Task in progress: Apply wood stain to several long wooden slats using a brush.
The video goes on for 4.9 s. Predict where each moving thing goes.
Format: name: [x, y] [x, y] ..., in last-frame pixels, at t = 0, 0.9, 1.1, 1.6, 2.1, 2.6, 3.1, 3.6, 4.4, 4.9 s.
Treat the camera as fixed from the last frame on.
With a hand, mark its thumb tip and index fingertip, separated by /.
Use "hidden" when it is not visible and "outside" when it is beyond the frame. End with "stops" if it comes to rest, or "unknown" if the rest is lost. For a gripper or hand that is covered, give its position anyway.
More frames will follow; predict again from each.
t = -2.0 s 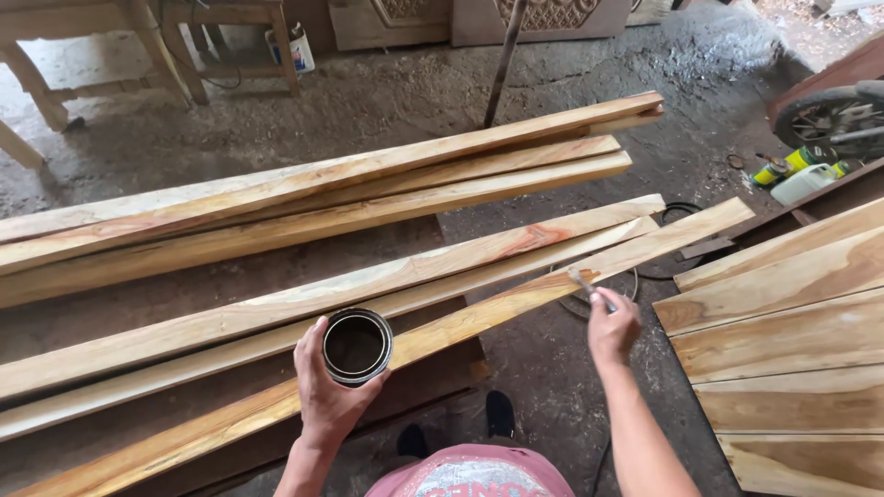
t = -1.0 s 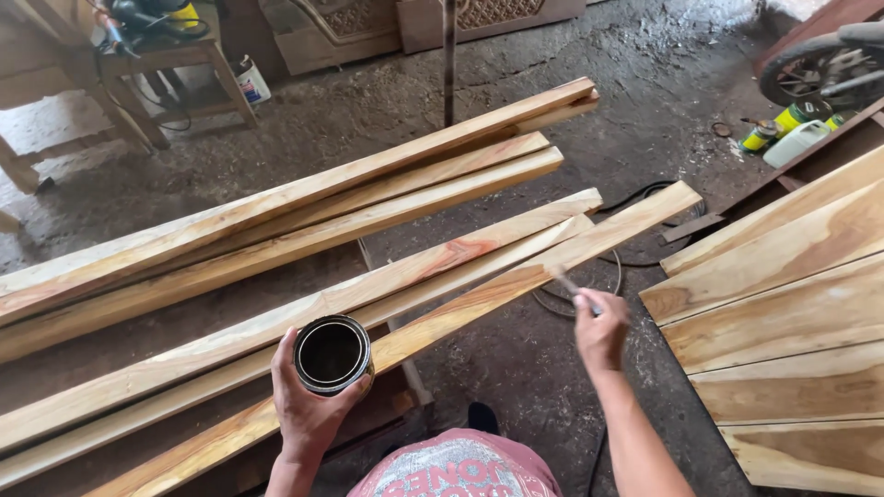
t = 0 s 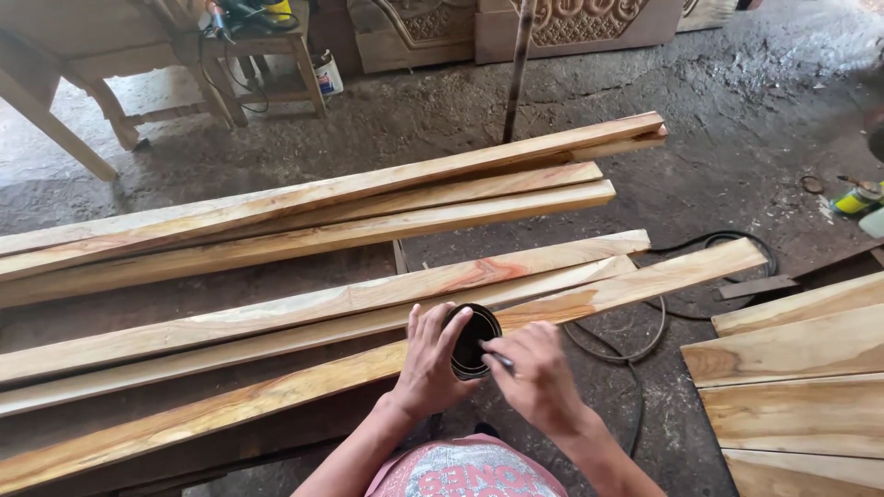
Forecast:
open can of wood stain: [472, 340] [462, 319] [460, 320] [440, 330] [431, 333] [444, 327] [452, 315] [431, 320] [348, 368] outside
small brush: [497, 358] [604, 324] [575, 325] [569, 317] [715, 269] [760, 251] [599, 324] [588, 328] [391, 369] [163, 488]
left hand: [481, 380]/[463, 307] [479, 353]/[443, 284] [478, 355]/[438, 284] [460, 363]/[415, 297] [451, 365]/[402, 301] [462, 358]/[417, 294] [470, 351]/[428, 282] [452, 354]/[406, 289] [373, 395]/[316, 344] outside/[96, 494]
right hand: [484, 358]/[486, 346] [608, 330]/[608, 329] [584, 337]/[584, 335] [583, 323]/[582, 321] [723, 274]/[722, 272] [765, 253]/[771, 250] [614, 335]/[614, 331] [590, 337]/[590, 336] [399, 381]/[403, 365] [215, 440]/[222, 401]

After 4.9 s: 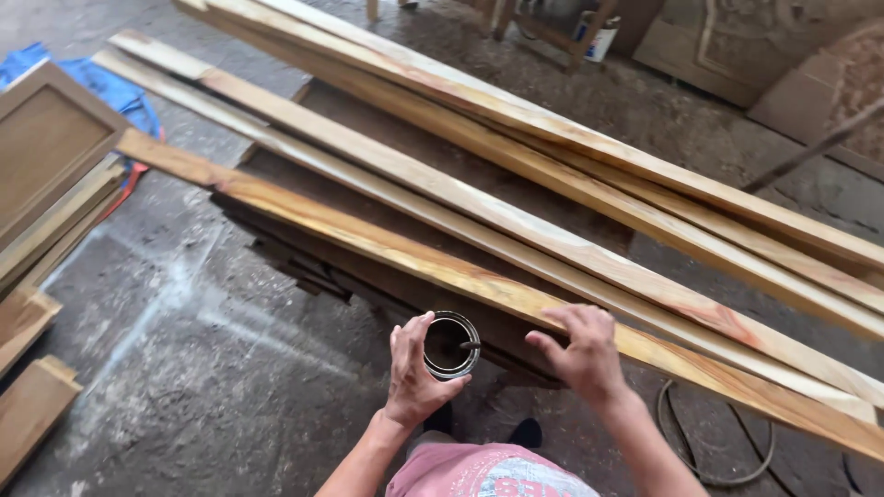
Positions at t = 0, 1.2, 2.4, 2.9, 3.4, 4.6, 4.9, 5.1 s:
open can of wood stain: [449, 345] [286, 396] [212, 308] [189, 252] [190, 284] [223, 250] [160, 229] [133, 203]
small brush: [466, 347] [301, 383] [224, 301] [206, 247] [206, 281] [254, 248] [184, 234] [160, 199]
wide wooden slat with orange grain: [449, 272] [507, 228] [471, 184] [451, 161] stops
thin pale wooden slat: [414, 202] [414, 202] [414, 202] [462, 249] [440, 259] [395, 263] stops
left hand: [466, 380]/[428, 316] [327, 404]/[232, 391] [253, 324]/[159, 294] [226, 274]/[143, 231] [229, 303]/[141, 263] [257, 275]/[193, 220] [190, 261]/[134, 200] [163, 239]/[102, 176]
right hand: [528, 342]/[544, 314] [586, 291]/[591, 263] [454, 175]/[468, 140] [410, 248]/[432, 216] [406, 262]/[420, 234] [249, 261]/[253, 237] [176, 239]/[178, 226] [157, 205]/[166, 197]

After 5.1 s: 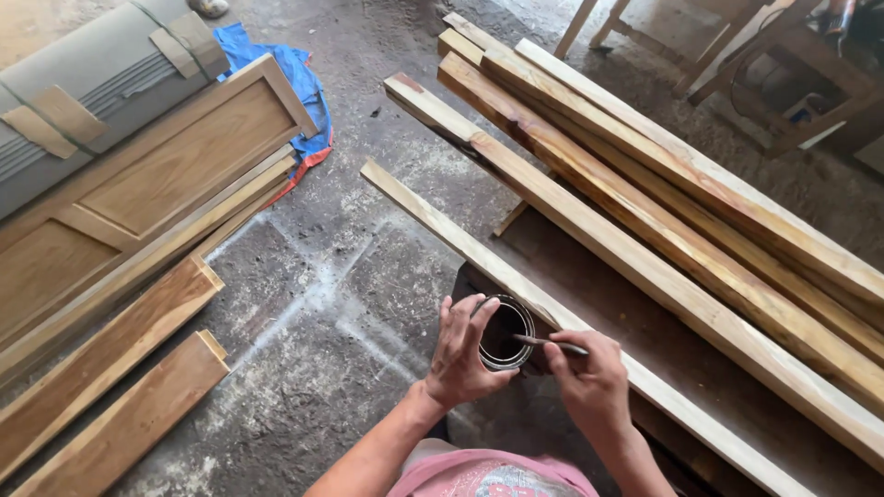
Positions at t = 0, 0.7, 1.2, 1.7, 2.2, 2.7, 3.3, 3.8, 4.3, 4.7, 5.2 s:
open can of wood stain: [504, 333] [480, 242] [371, 207] [314, 208] [296, 204] [332, 205] [380, 221] [409, 253] [466, 258] [449, 251] [429, 243]
small brush: [547, 344] [593, 311] [457, 258] [435, 236] [396, 202] [423, 238] [498, 301] [413, 275] [535, 342] [607, 385] [618, 382]
left hand: [516, 373]/[494, 304] [490, 280]/[468, 207] [374, 243]/[364, 173] [320, 242]/[302, 175] [305, 236]/[281, 171] [336, 239]/[324, 170] [376, 255]/[380, 184] [402, 285]/[416, 222] [456, 296]/[473, 222] [445, 288]/[451, 213] [428, 278]/[427, 205]
right hand: [546, 352]/[552, 342] [613, 326]/[621, 313] [460, 268]/[468, 263] [431, 246]/[438, 238] [393, 212]/[399, 207] [418, 253]/[427, 244] [501, 313]/[509, 315] [401, 274]/[408, 269] [544, 362]/[551, 357] [607, 391]/[618, 392] [620, 391]/[623, 392]

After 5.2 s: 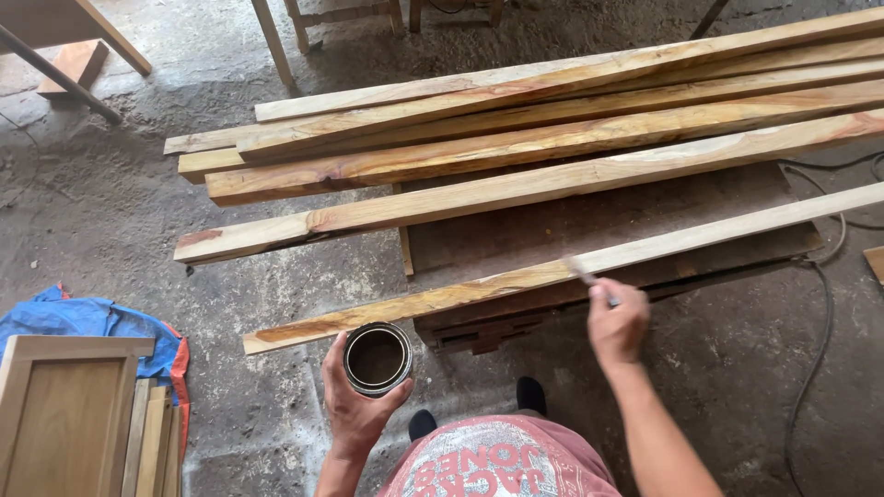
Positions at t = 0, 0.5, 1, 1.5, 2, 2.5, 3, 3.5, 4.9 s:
open can of wood stain: [377, 359] [396, 348] [441, 333] [521, 315] [575, 302] [597, 298] [620, 253] [630, 250] [656, 242]
small brush: [591, 282] [487, 307] [639, 278] [733, 244] [692, 273] [623, 316] [706, 269] [790, 241] [805, 239]
left hand: [407, 382]/[341, 335] [425, 373]/[362, 322] [467, 359]/[409, 304] [543, 342]/[489, 286] [586, 332]/[550, 268] [603, 332]/[592, 268] [631, 287]/[604, 218] [653, 279]/[604, 220] [676, 267]/[628, 214]
right hand: [599, 287]/[600, 284] [489, 320]/[491, 312] [640, 287]/[644, 280] [741, 248]/[743, 245] [699, 279]/[706, 272] [611, 317]/[614, 307] [736, 274]/[731, 265] [798, 248]/[802, 243] [805, 249]/[806, 243]

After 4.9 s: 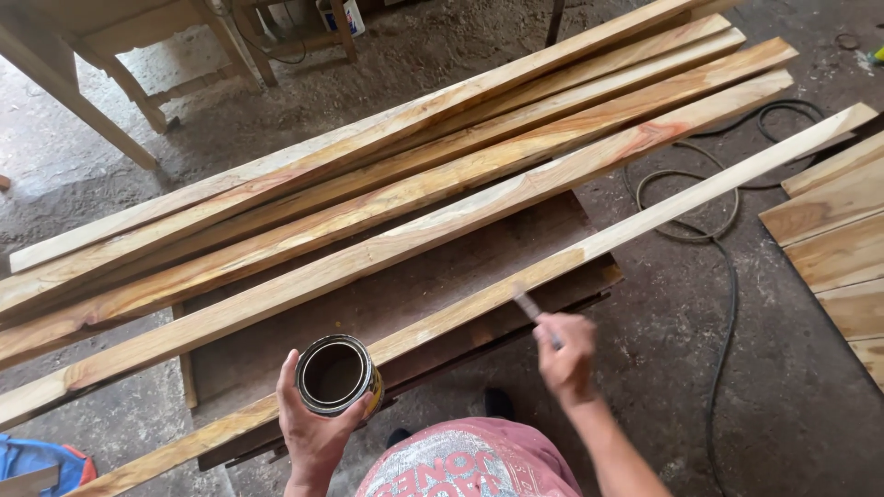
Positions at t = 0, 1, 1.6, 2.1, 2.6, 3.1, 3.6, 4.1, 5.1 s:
open can of wood stain: [336, 376] [378, 401] [408, 393] [515, 308] [562, 285] [546, 297] [555, 289] [583, 280] [592, 296]
small brush: [537, 316] [480, 354] [439, 401] [631, 295] [730, 221] [703, 223] [635, 253] [811, 171] [723, 251]
left hand: [366, 396]/[292, 354] [408, 418]/[335, 384] [432, 422]/[385, 373] [536, 333]/[489, 278] [587, 306]/[528, 262] [575, 316]/[508, 277] [585, 308]/[516, 268] [610, 302]/[548, 258] [607, 321]/[563, 269]
right hand: [538, 328]/[539, 320] [489, 354]/[492, 347] [432, 404]/[433, 398] [662, 297]/[656, 286] [741, 225]/[742, 218] [713, 228]/[711, 229] [644, 258]/[641, 252] [816, 172]/[814, 172] [736, 251]/[739, 243]

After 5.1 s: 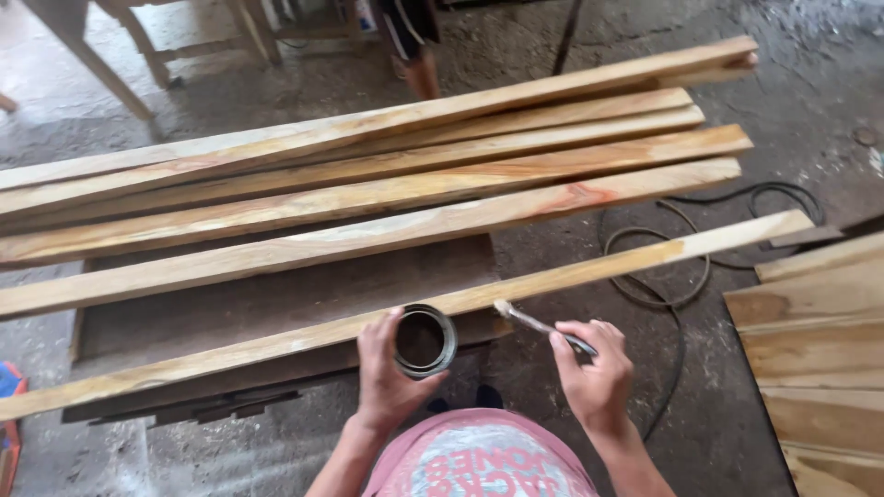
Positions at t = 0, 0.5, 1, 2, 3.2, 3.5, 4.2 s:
open can of wood stain: [421, 341] [456, 347] [510, 307] [555, 290] [557, 294] [581, 282] [605, 289]
small brush: [546, 329] [471, 364] [611, 333] [763, 253] [799, 240] [737, 262] [661, 285]
left hand: [438, 369]/[392, 310] [466, 382]/[449, 320] [522, 346]/[496, 275] [579, 312]/[517, 261] [583, 318]/[519, 270] [601, 309]/[548, 255] [624, 320]/[584, 258]
right hand: [557, 331]/[563, 324] [458, 366]/[459, 355] [637, 344]/[635, 334] [773, 260]/[771, 261] [803, 244]/[804, 243] [753, 270]/[759, 265] [661, 296]/[660, 277]

